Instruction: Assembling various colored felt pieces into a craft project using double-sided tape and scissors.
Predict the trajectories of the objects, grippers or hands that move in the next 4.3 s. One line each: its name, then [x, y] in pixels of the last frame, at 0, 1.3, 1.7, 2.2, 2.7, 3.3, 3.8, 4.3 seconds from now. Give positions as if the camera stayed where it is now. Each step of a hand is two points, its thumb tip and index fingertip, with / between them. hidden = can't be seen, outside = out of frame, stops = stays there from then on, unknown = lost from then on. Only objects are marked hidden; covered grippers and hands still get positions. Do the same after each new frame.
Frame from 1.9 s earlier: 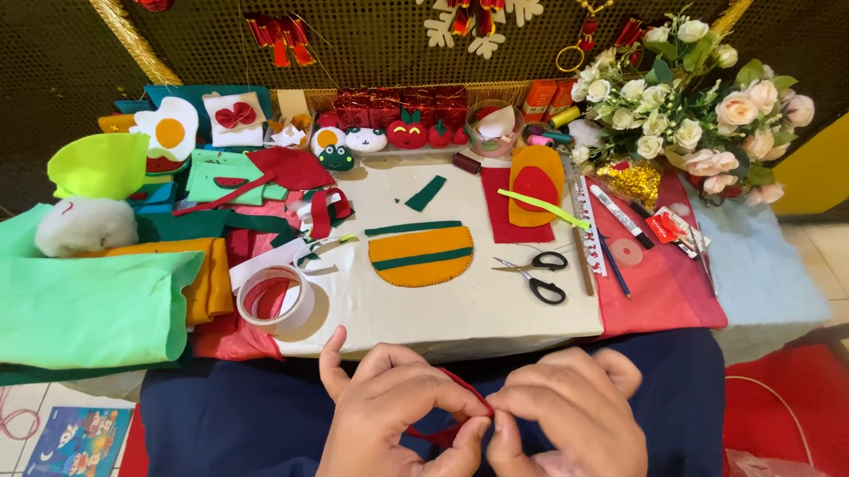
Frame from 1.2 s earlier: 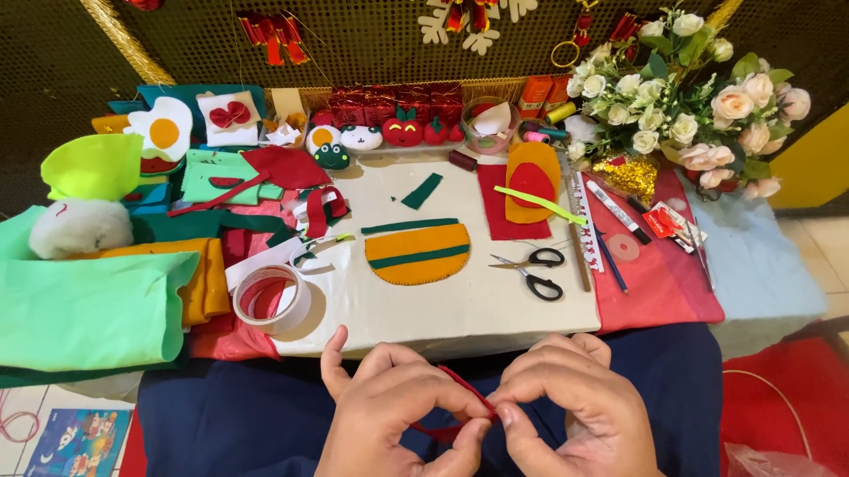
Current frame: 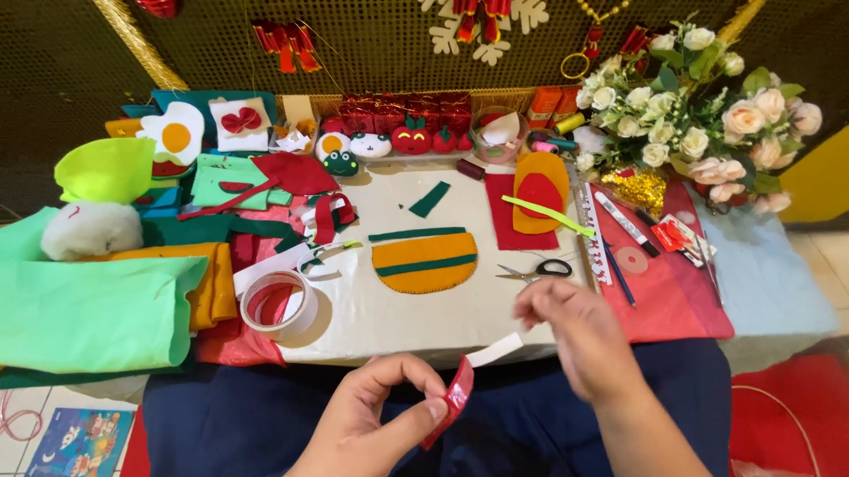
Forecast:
red felt strip: [452, 401] hidden [375, 309] [423, 342] [483, 309] [502, 294] [439, 245] [423, 255]
white tape backing strip: [496, 350] [286, 137] hidden hidden hidden hidden hidden hidden
right hand: [536, 304]/[521, 306] [289, 135]/[302, 106] [367, 224]/[339, 245] [445, 307]/[429, 329] [520, 308]/[523, 309] [540, 285]/[539, 285] [479, 239]/[481, 243] [465, 248]/[470, 240]

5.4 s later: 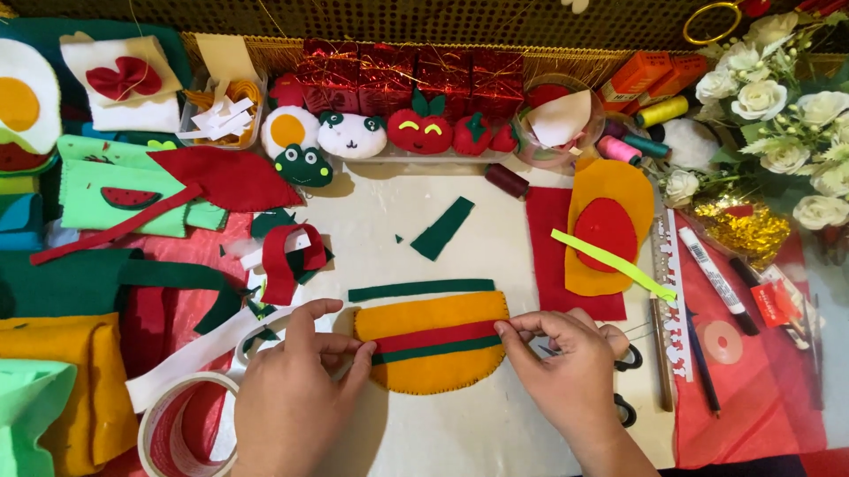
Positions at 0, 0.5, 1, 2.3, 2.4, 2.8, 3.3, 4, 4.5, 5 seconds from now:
left hand: [373, 350]/[336, 312] [374, 351]/[337, 315] [363, 353]/[333, 312] [502, 441]/[442, 343] [503, 443]/[438, 342] [492, 432]/[417, 336] [496, 435]/[428, 335] [378, 364]/[373, 353] [376, 364]/[392, 341] [382, 377]/[406, 339]
right hand: [499, 330]/[507, 323] [498, 332]/[508, 323] [497, 331]/[509, 323] [512, 331]/[528, 312] [504, 332]/[526, 315] [505, 333]/[516, 318] [493, 377]/[478, 335] [505, 359]/[493, 335] [482, 368]/[473, 335] [475, 373]/[455, 337]

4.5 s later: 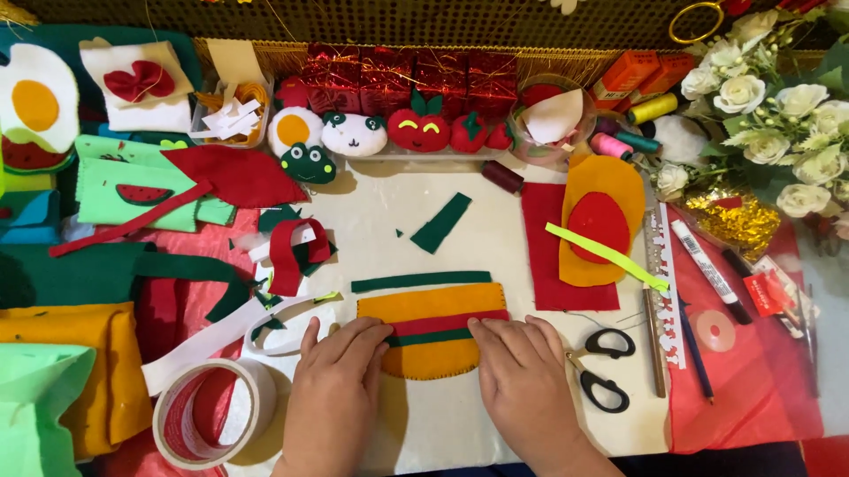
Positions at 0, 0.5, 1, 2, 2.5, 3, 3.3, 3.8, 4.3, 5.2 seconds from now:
red felt strip: [434, 325] [434, 323] [434, 322] [436, 324] [439, 323] [441, 326] [442, 326] [431, 417] outside outside
orange felt pouch with green stripe: [432, 333] [432, 333] [432, 333] [432, 333] [432, 333] [435, 332] [441, 329] [427, 413] outside outside
black-handled scissors: [592, 364] [592, 364] [592, 364] [592, 364] [592, 364] [592, 364] [592, 364] [592, 364] [591, 370] outside
long thin dark green felt strip: [422, 278] [422, 278] [422, 278] [422, 278] [422, 278] [422, 278] [445, 267] [444, 293] stops
left hand: [377, 351]/[392, 329] [383, 364]/[406, 327] [390, 359]/[418, 329] [405, 373]/[445, 335] [405, 362]/[434, 324] [377, 366]/[413, 320] [334, 333]/[340, 299] [427, 418]/[432, 370] outside outside
right hand: [479, 354]/[471, 323] [472, 360]/[453, 325] [480, 358]/[454, 328] [501, 314]/[527, 283] [460, 390]/[446, 326] [475, 367]/[470, 309] [474, 356]/[485, 303] [478, 454]/[484, 432] [607, 403]/[614, 353] outside

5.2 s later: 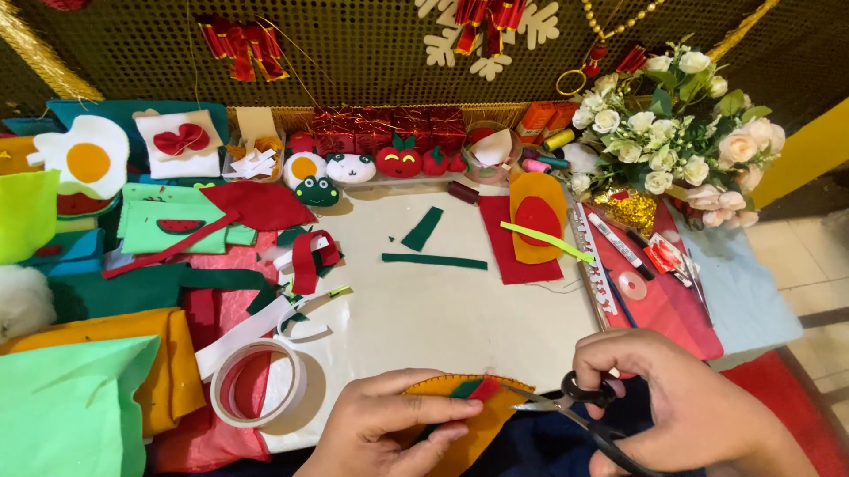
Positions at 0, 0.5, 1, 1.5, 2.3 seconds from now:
red felt strip: [478, 397] [483, 402] [486, 403] [439, 401] [453, 402]
orange felt pouch with green stripe: [464, 416] [469, 423] [473, 426] [435, 391] [444, 396]
black-handled scissors: [570, 408] [559, 404] [559, 396] [527, 367] [531, 393]
left hand: [464, 428]/[478, 399] [466, 435]/[482, 409] [467, 433]/[483, 407] [436, 384]/[438, 340] [205, 307]/[195, 289]
right hand: [580, 465]/[612, 410] [565, 457]/[598, 404] [563, 437]/[601, 398] [512, 438]/[515, 379] [482, 438]/[513, 383]

